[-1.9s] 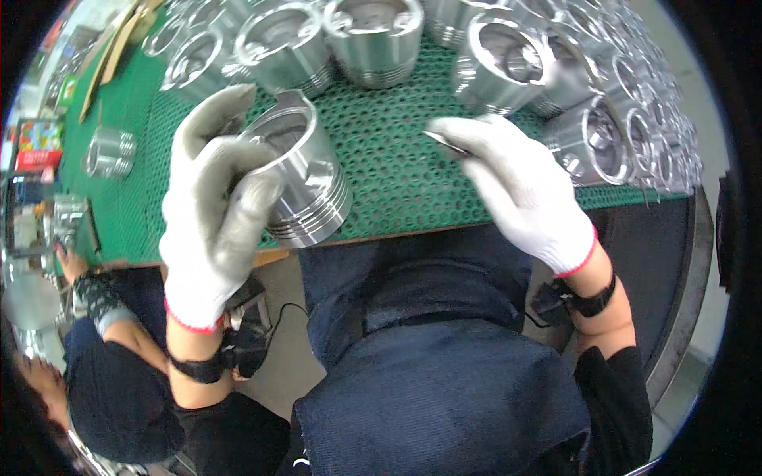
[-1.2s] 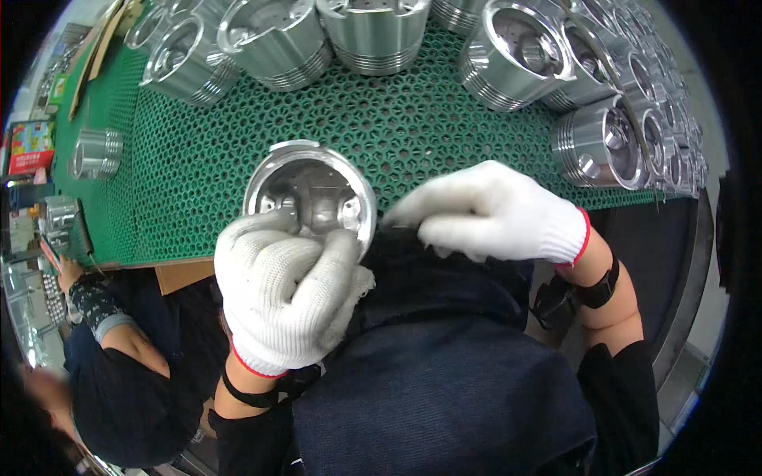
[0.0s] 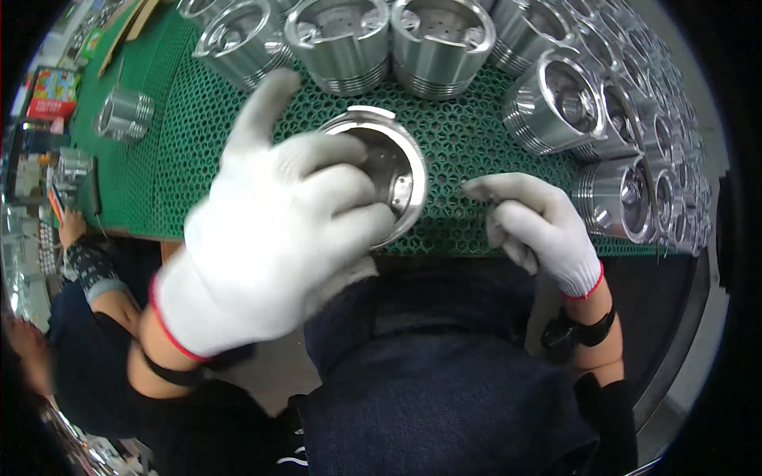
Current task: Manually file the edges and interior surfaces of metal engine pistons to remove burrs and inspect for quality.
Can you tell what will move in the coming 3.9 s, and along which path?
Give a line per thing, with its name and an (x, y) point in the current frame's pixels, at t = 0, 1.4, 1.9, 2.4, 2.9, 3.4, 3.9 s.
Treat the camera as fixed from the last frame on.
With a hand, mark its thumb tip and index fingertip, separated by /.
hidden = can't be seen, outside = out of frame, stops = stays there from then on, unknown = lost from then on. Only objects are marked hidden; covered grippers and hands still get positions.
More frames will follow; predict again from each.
aluminium engine piston: (369, 176) (381, 224) (383, 216) (353, 180) (367, 185) (372, 193) (364, 197)
long flat metal file: (641, 155) (641, 155) (641, 155) (641, 155) (641, 155) (654, 175) hidden
small metal deburring blade: (486, 200) (543, 221) (546, 216) (520, 198) hidden hidden hidden
left hand: (349, 257)/(378, 223) (239, 214)/(243, 187) (300, 198)/(324, 169) (278, 239)/(312, 161) (280, 325)/(263, 247) (378, 239)/(359, 207) (351, 211)/(340, 137)
right hand: (505, 208)/(470, 189) (538, 232)/(508, 204) (543, 225)/(510, 206) (525, 207)/(491, 180) (562, 288)/(554, 237) (648, 200)/(658, 164) (695, 235)/(710, 192)

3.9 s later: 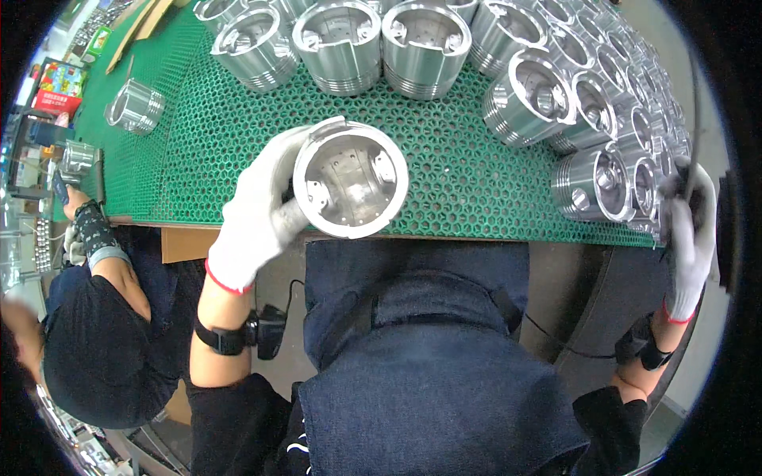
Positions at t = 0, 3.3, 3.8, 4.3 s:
aluminium engine piston: (349, 178) (367, 164) (357, 162) (211, 153)
long flat metal file: (694, 131) (458, 160) stops
left hand: (338, 194)/(329, 131) (287, 193)/(285, 164) (342, 243)/(332, 178) (211, 195)/(201, 185)

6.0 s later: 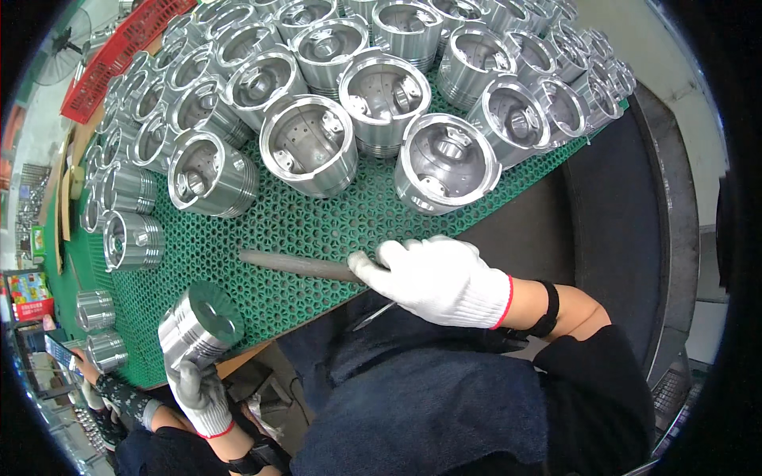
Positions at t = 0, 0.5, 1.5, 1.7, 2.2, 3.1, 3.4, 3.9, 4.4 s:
aluminium engine piston: (200, 325) (211, 322) (207, 314) (205, 306) (225, 330) (210, 302) (223, 318) stops
long flat metal file: (312, 268) (413, 58) (385, 98) stops
small metal deburring blade: (374, 317) hidden hidden (249, 268) (289, 320) (246, 276) (274, 260) (327, 231) hidden
left hand: (179, 362)/(177, 328) (225, 357)/(198, 332) (193, 324)/(182, 314) (186, 297)/(173, 290) (268, 360)/(252, 355) (233, 327)/(216, 315) (266, 354)/(206, 319) (199, 311)/(193, 261) (207, 360)/(180, 319)
right hand: (389, 289)/(369, 260) (503, 115)/(481, 74) (319, 273)/(269, 264) (301, 258)/(254, 258) (308, 302)/(288, 296) (292, 273)/(262, 268) (324, 272)/(304, 261) (333, 240)/(311, 232) (393, 293)/(349, 251)

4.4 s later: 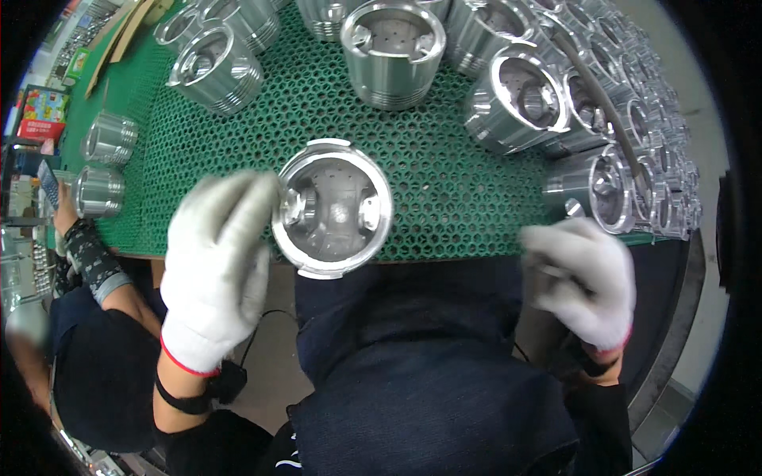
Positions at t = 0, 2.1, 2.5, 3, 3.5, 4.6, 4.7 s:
aluminium engine piston: (332, 208) (346, 189) (357, 189) (350, 190) (360, 192) (171, 141) (147, 132)
long flat metal file: (607, 109) (394, 262) (409, 259) (484, 218) (485, 181) (510, 187) (503, 188)
left hand: (264, 237)/(282, 166) (367, 242)/(339, 203) (374, 240)/(345, 187) (375, 248)/(342, 224) (376, 388)/(328, 237) (204, 166)/(180, 139) (178, 146)/(161, 133)
right hand: (544, 269)/(537, 211) (454, 333)/(412, 249) (457, 304)/(425, 237) (531, 304)/(492, 227) (501, 242)/(496, 178) (515, 247)/(521, 185) (503, 251)/(509, 186)

